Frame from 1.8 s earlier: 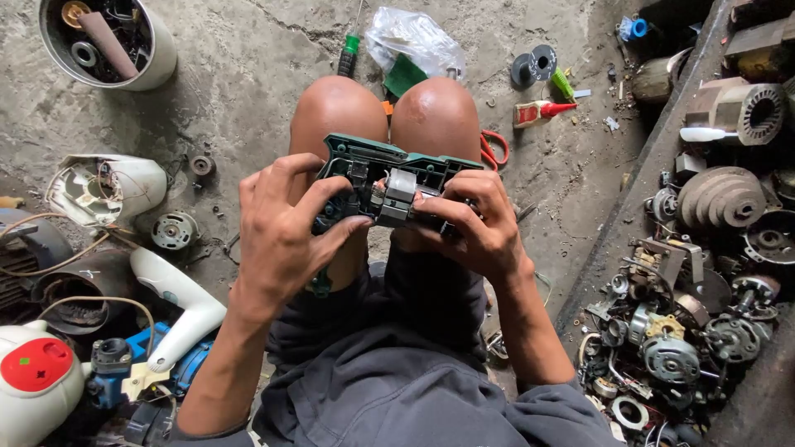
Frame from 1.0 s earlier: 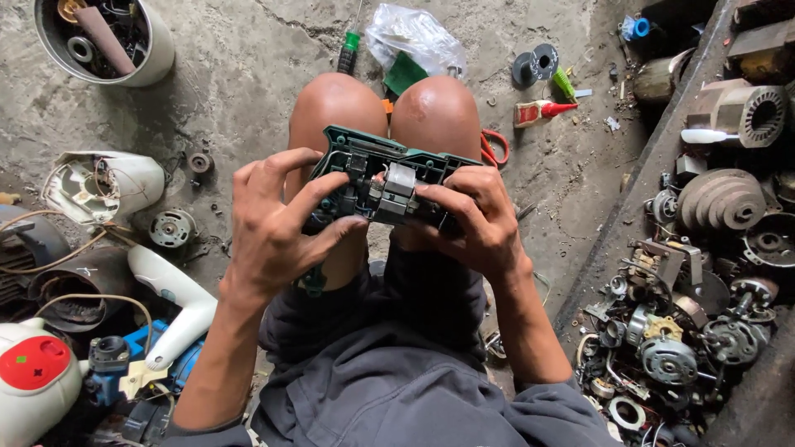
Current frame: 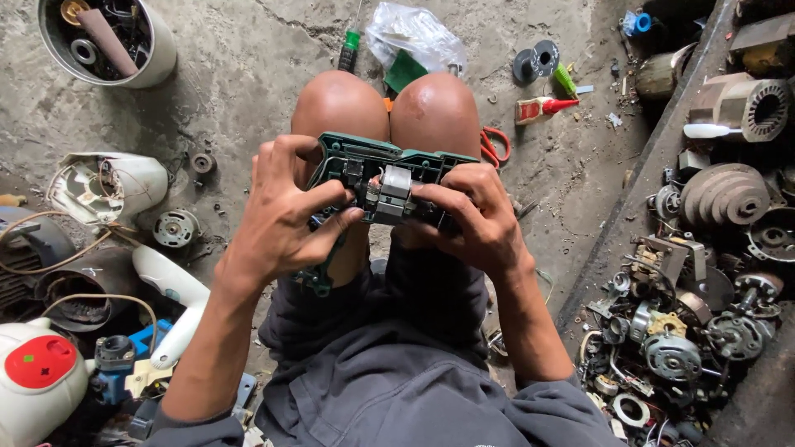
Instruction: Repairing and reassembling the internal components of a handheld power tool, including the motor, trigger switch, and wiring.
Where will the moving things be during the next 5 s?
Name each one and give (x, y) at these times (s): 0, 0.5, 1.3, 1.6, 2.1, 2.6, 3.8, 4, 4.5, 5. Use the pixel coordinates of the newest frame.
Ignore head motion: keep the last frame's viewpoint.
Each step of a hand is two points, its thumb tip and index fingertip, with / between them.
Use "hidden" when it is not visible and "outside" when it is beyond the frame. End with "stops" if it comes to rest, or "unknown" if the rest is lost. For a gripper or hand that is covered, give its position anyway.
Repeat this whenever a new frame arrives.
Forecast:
open green power drill housing with motor and wiring: (379, 190) (374, 189) (360, 194) (357, 192) (358, 197) (348, 196) (357, 196) (356, 194) (347, 188) (355, 191)
left hand: (354, 215)/(343, 200) (353, 214)/(341, 188) (327, 205)/(324, 202) (323, 203)/(321, 197) (324, 208)/(321, 200) (333, 225)/(328, 198) (344, 205)/(341, 205) (342, 199)/(337, 203) (334, 211)/(344, 193) (327, 214)/(348, 192)
right hand: (408, 219)/(419, 188) (413, 221)/(416, 181) (401, 221)/(410, 183) (399, 218)/(406, 181) (403, 216)/(405, 185) (351, 199)/(338, 149) (361, 184)/(372, 156) (364, 173)/(380, 160) (356, 178)/(378, 170) (356, 175)/(370, 173)

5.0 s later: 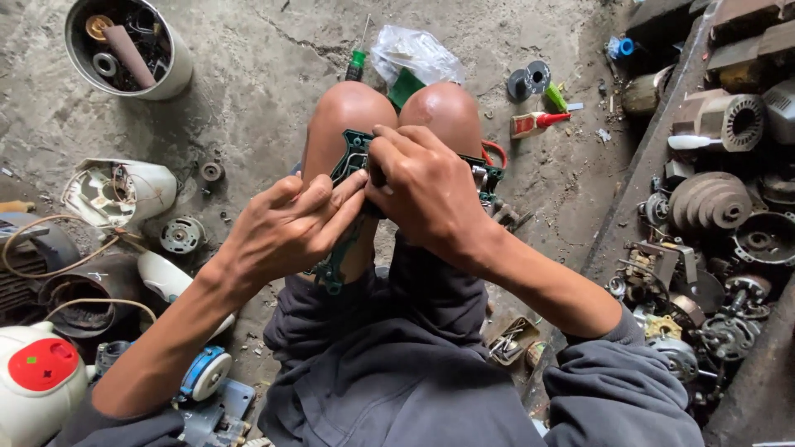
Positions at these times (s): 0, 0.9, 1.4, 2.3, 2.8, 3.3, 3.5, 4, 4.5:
open green power drill housing with motor and wiring: (368, 181) (395, 182) (387, 181) (392, 182) (396, 184) (398, 186) (396, 186) (390, 182) (387, 178)
left hand: (341, 203)/(361, 183) (351, 240)/(352, 176) (347, 235)/(351, 184) (364, 239)/(349, 189) (369, 242)/(358, 188) (377, 233)/(356, 187) (376, 225)/(353, 194) (369, 222)/(354, 185) (368, 221)/(344, 182)
right hand: (368, 167)/(382, 164) (455, 215)/(454, 163) (436, 206)/(439, 174) (433, 196)/(433, 154) (410, 210)/(431, 168) (417, 208)/(437, 171) (413, 209)/(436, 177) (412, 210)/(430, 170) (411, 207)/(424, 171)

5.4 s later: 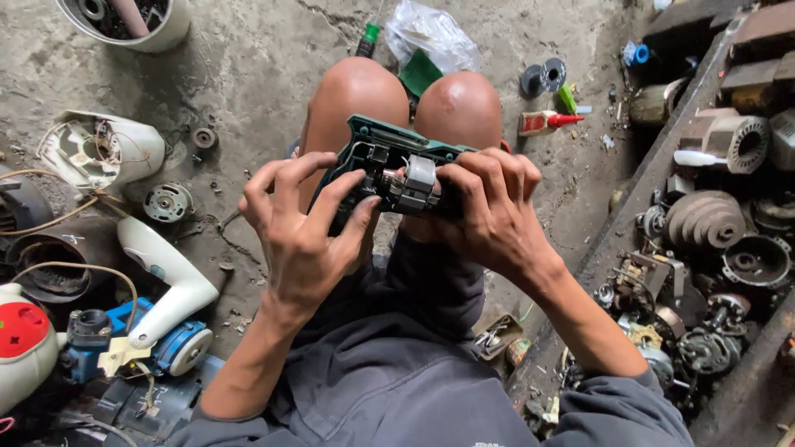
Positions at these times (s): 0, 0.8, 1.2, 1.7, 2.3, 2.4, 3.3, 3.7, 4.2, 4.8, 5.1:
open green power drill housing with motor and wiring: (401, 178) (413, 152) (447, 131) (440, 139) (423, 135) (421, 138) (403, 162) (404, 175) (401, 156) (403, 149) (406, 147)
left hand: (372, 196)/(362, 172) (377, 157)/(379, 127) (427, 107)/(434, 89) (432, 126)/(448, 102) (414, 114)/(420, 87) (414, 116)/(418, 89) (399, 136)/(393, 126) (417, 146)/(394, 126) (406, 121)/(384, 119) (387, 133)/(388, 110) (394, 138)/(399, 98)
right hand: (425, 200)/(443, 165) (427, 226)/(454, 174) (420, 238)/(478, 151) (483, 158)/(484, 130) (450, 112)/(445, 100) (452, 110)/(447, 103) (434, 148)/(440, 141) (431, 148)/(430, 126) (407, 124)/(420, 108) (402, 126)/(404, 108) (414, 117)/(417, 99)

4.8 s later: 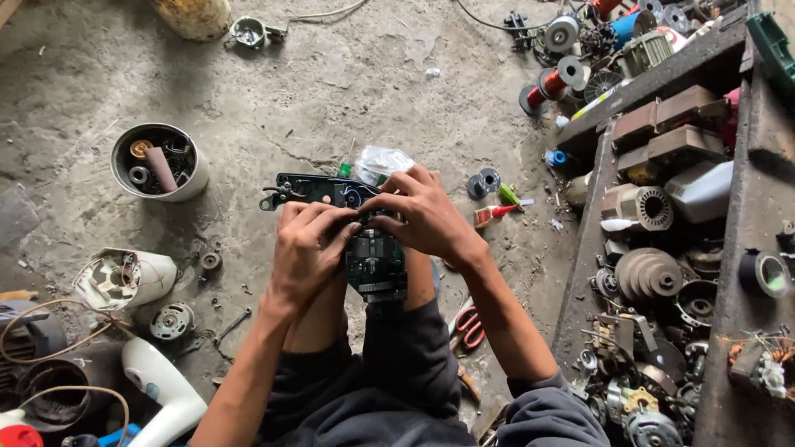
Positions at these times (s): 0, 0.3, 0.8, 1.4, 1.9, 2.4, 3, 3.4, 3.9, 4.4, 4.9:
left hand: (356, 226)/(355, 211) (359, 226)/(359, 201) (368, 207)/(367, 195) (370, 211)/(371, 202) (373, 213)/(370, 206) (376, 221)/(366, 205) (348, 211)/(351, 196) (353, 213)/(354, 203) (348, 222)/(348, 216) (346, 214)/(345, 204) (350, 210)/(335, 199)
right hand: (367, 221)/(367, 210) (372, 213)/(372, 202) (370, 207)/(367, 190) (376, 207)/(372, 197) (370, 216)/(367, 203) (372, 216)/(374, 199) (375, 211)/(376, 204) (366, 214)/(369, 208) (371, 219)/(371, 214) (373, 215)/(372, 212) (369, 213)/(372, 210)

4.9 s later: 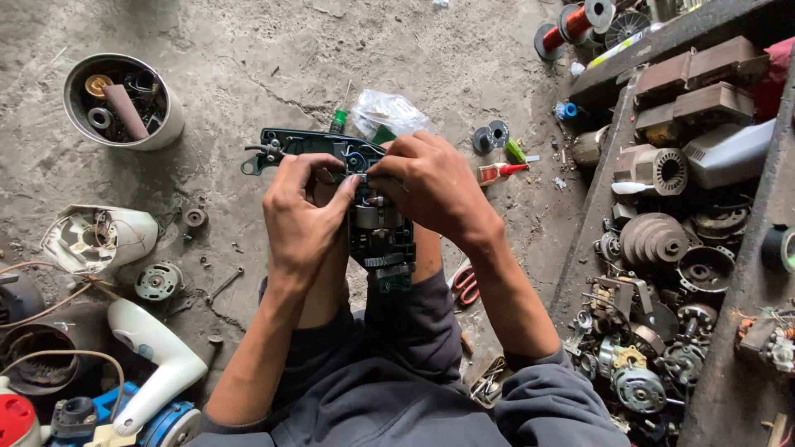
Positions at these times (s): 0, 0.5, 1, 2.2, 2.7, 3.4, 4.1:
left hand: (357, 178)/(340, 165) (361, 183)/(360, 174) (348, 186)/(349, 170) (381, 268)/(372, 193) (376, 309)/(362, 215) (382, 276)/(382, 253) (351, 255)/(382, 246)
right hand: (376, 181)/(380, 177) (375, 176)/(379, 173) (404, 171)/(393, 167) (440, 183)/(430, 171) (406, 259)/(403, 195) (401, 235)/(393, 193) (401, 228)/(396, 196)

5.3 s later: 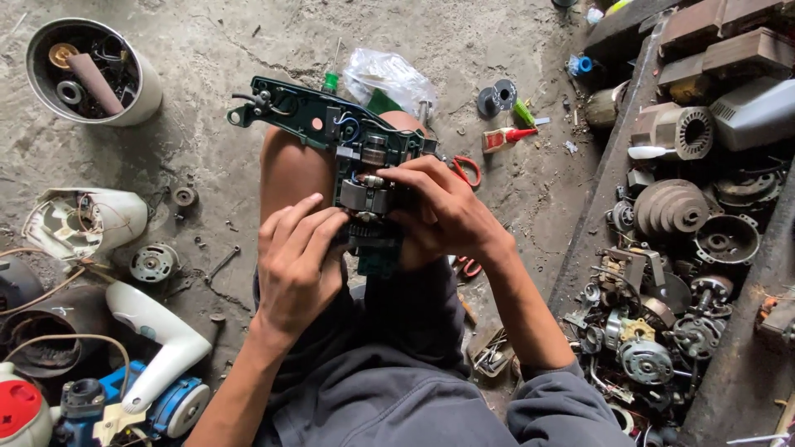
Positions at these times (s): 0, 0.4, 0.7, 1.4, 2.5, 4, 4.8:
open green power drill housing with motor and wiring: (361, 175) (361, 178) (371, 183) (383, 190) (385, 175) (368, 165) (369, 171)
left hand: (346, 233)/(348, 213) (348, 247)/(316, 183) (398, 224)/(339, 181) (386, 192)/(383, 194) (388, 160)/(386, 176) (342, 222)/(375, 155) (370, 236)/(366, 158)
right hand: (389, 211)/(383, 172) (392, 207)/(384, 171) (402, 218)/(424, 173) (412, 194)/(431, 150) (476, 211)/(445, 178) (424, 233)/(425, 205) (429, 218)/(421, 215)

